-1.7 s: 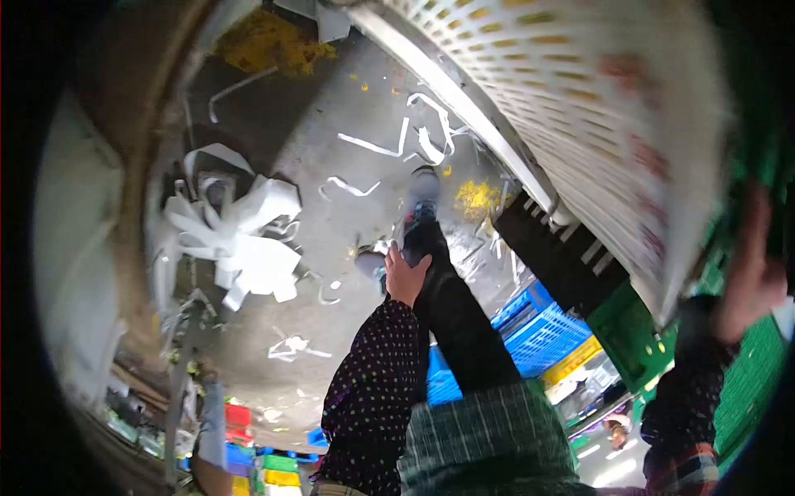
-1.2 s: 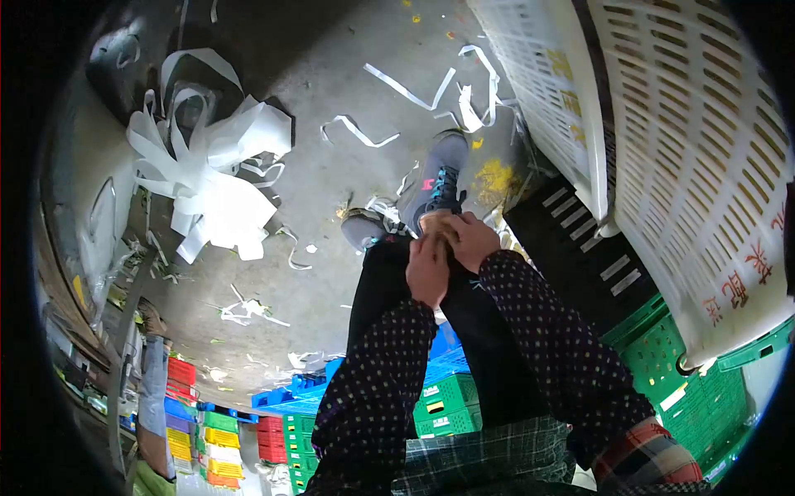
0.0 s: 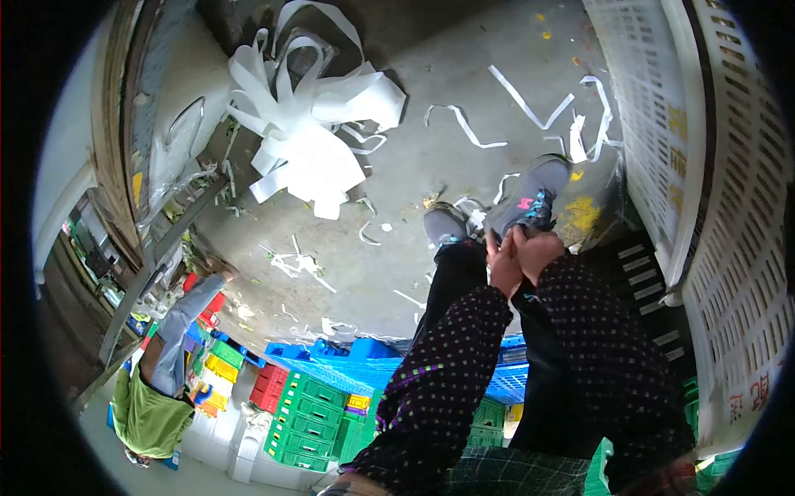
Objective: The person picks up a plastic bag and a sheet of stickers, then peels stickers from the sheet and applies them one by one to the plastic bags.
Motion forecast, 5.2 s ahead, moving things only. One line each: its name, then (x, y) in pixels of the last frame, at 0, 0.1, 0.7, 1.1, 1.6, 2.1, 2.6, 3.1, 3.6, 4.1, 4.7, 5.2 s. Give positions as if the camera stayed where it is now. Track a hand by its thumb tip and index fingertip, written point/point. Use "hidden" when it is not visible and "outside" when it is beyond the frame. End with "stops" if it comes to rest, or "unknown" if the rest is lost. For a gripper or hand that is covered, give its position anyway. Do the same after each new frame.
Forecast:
bundle of white backing paper strips: (308, 124) (308, 124) (308, 124) (312, 108) (316, 130) (319, 133) (344, 164) (159, 290) (185, 205) (180, 189) (166, 231) (119, 287)
left hand: (523, 249)/(514, 228) (525, 248)/(513, 227) (432, 186)/(397, 191) (320, 112)/(289, 132) (341, 144)/(310, 159) (347, 113)/(319, 122) (366, 191)/(356, 188) (156, 328)/(149, 320) (128, 225)/(113, 228) (227, 174)/(218, 143) (115, 321)/(117, 306) (87, 350)/(87, 330)
right hand: (519, 244)/(522, 235) (522, 244)/(525, 235) (523, 262)/(516, 232) (523, 253)/(522, 232) (521, 252)/(524, 234) (520, 247)/(530, 244) (518, 251)/(523, 244) (521, 246)/(523, 236) (522, 253)/(527, 246) (522, 253)/(523, 238) (540, 298)/(541, 277) outside

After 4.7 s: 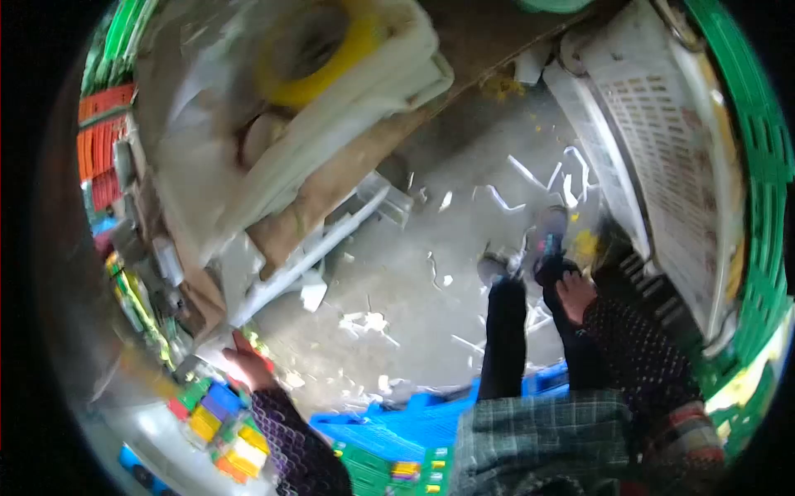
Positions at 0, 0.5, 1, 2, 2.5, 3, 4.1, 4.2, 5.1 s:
bundle of white backing paper strips: (292, 273) (245, 307) (249, 308) (265, 302) stops
clear plastic container: (388, 198) (388, 198) (388, 198) (428, 276) (317, 335) hidden hidden hidden hidden
stack of clear labeled plastic bags: hidden (87, 183) (87, 183) (87, 183) (87, 183) (87, 183) (93, 165) (99, 162) (140, 223)
left hand: (232, 334)/(233, 324) (182, 356)/(187, 340) (232, 334)/(237, 328) (416, 356)/(414, 356) (296, 452)/(282, 415) outside/(183, 489) unknown
right hand: (566, 296)/(563, 283) (539, 406)/(549, 395) (349, 362)/(357, 351) (407, 301)/(401, 300) (295, 462)/(280, 458) (365, 144)/(361, 118) unknown

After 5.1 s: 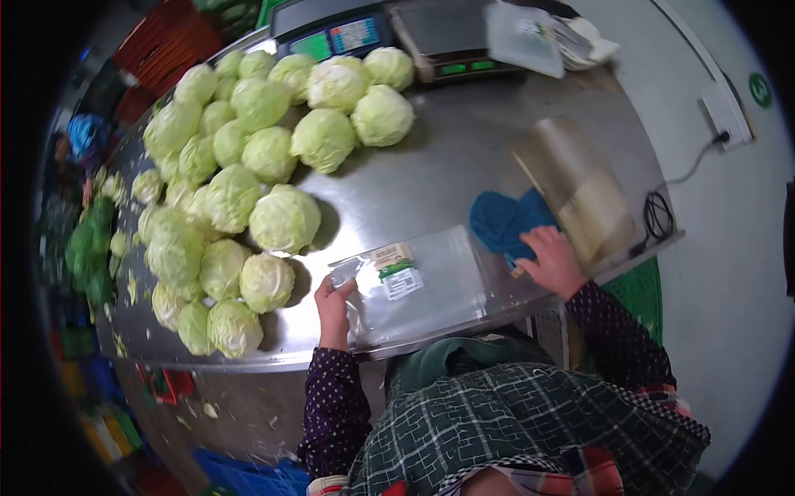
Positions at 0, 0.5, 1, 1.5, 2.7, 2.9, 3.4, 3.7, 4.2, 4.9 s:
translucent brown sheet: (574, 188) (578, 183) (594, 153) (588, 169) stops
sheet of small green stickers: (572, 237) (572, 237) (572, 237) (584, 222) (354, 302) (339, 351) (397, 347) (407, 358) (392, 368) (332, 323)
clear plastic bag with label: (407, 285) (392, 280) (410, 286) (407, 274) stops
left hand: (355, 283)/(349, 271) (343, 285)/(322, 273) (412, 276)/(401, 252) (512, 275)/(515, 256) (299, 322)/(302, 316) (273, 345)/(275, 341) (338, 365)/(313, 367) (332, 375)/(362, 380) (299, 350)/(336, 359) (250, 333)/(278, 293)
right hand: (518, 263)/(520, 240) (567, 243)/(584, 209) (626, 191)/(636, 183) (569, 272)/(571, 269) (406, 283)/(389, 249) (363, 337)/(353, 328) (406, 351)/(393, 335) (376, 405)/(369, 401) (392, 413)/(378, 402) (311, 395)/(321, 387)

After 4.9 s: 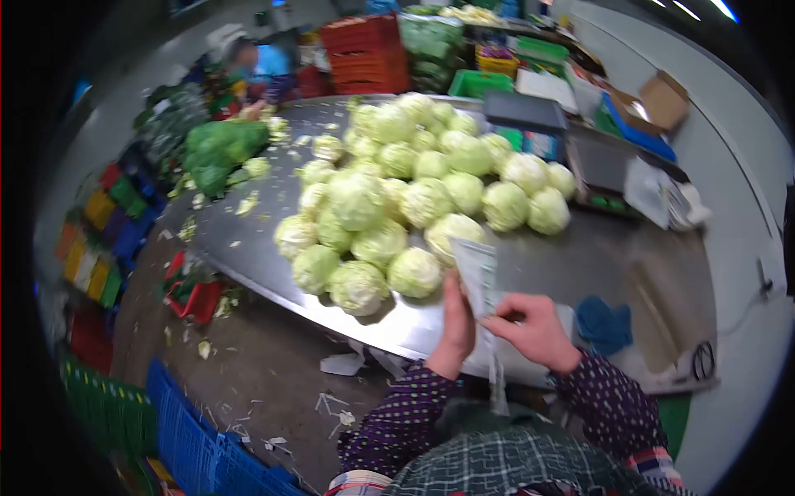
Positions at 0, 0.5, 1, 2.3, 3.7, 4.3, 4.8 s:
sheet of small green stickers: (484, 310) (521, 328) (516, 332) (446, 340) (507, 359) (509, 356) (503, 368)
left hand: (443, 272)/(472, 264) (487, 292)/(519, 307) (474, 301)/(497, 295) (448, 327)/(442, 325) (517, 345)/(517, 357) (513, 338)/(509, 354) (505, 333)/(500, 344)
right hand: (489, 321)/(496, 321) (509, 301)/(515, 307) (501, 313)/(507, 316) (491, 319)/(485, 291) (528, 355)/(531, 346) (523, 348)/(527, 343) (518, 307)/(528, 302)

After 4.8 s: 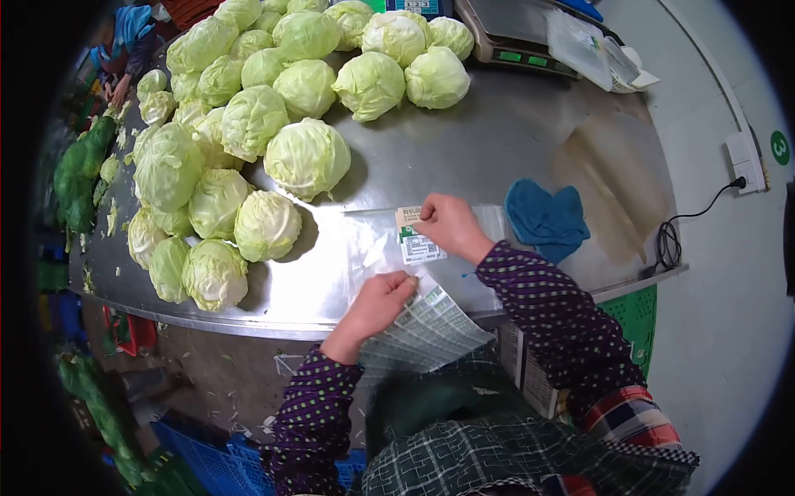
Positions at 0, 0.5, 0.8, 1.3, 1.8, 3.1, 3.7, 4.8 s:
sheet of small green stickers: (420, 335) (421, 329) (426, 333) (437, 319) (437, 320) (434, 312) (431, 313) (434, 319)
clear plastic bag with label: (424, 253) (424, 253) (424, 253) (424, 253) (424, 253) (423, 250) (411, 167) (411, 167)
left hand: (409, 279)/(408, 292) (405, 289)/(405, 299) (410, 312)/(402, 322) (423, 298)/(420, 305) (421, 283)/(419, 288) (420, 289)/(419, 292) (418, 288)/(424, 302) (422, 293)/(419, 304)
right hand: (420, 227)/(433, 216) (435, 256)/(441, 240) (455, 261)/(457, 248) (425, 240)/(427, 225) (419, 242)/(426, 229) (450, 257)/(456, 242) (444, 301)/(441, 287) (449, 252)/(460, 233)

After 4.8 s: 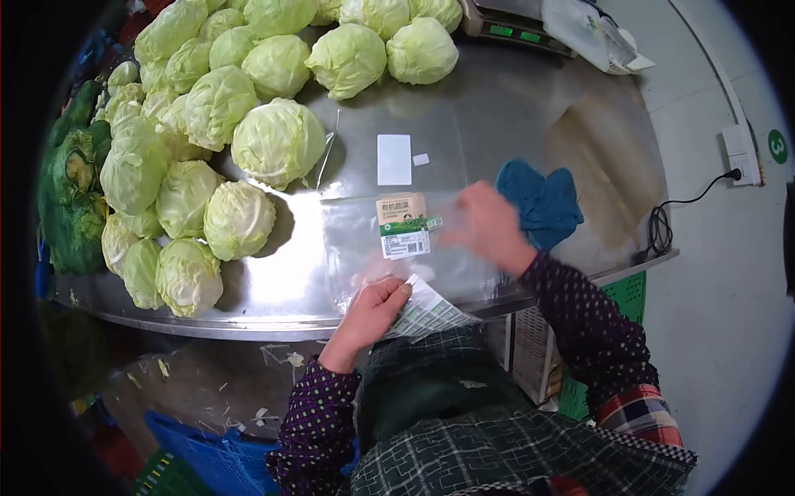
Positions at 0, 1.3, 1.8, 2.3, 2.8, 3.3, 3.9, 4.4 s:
sheet of small green stickers: (422, 315) (423, 311) (414, 311) (422, 316) (427, 309) (438, 313) (442, 305) (431, 316)
clear plastic bag with label: (407, 242) (392, 145) (392, 145) (392, 145) (392, 145) hidden hidden hidden
clear plastic bag with label: hidden (409, 244) (409, 244) (409, 244) (408, 240) (398, 150) stops
left hand: (409, 288)/(405, 298) (395, 271)/(400, 290) (399, 274)/(399, 293) (399, 274)/(397, 294) (413, 282)/(409, 299) (414, 290)/(415, 304) (401, 273)/(403, 292) (388, 286)/(393, 286)
right hand: (437, 242)/(449, 220) (431, 263)/(422, 233) (435, 301)/(433, 291) (438, 222)/(448, 218) (439, 194)/(444, 195) (437, 263)/(441, 254) (441, 148)/(453, 116) (410, 275)/(409, 267)

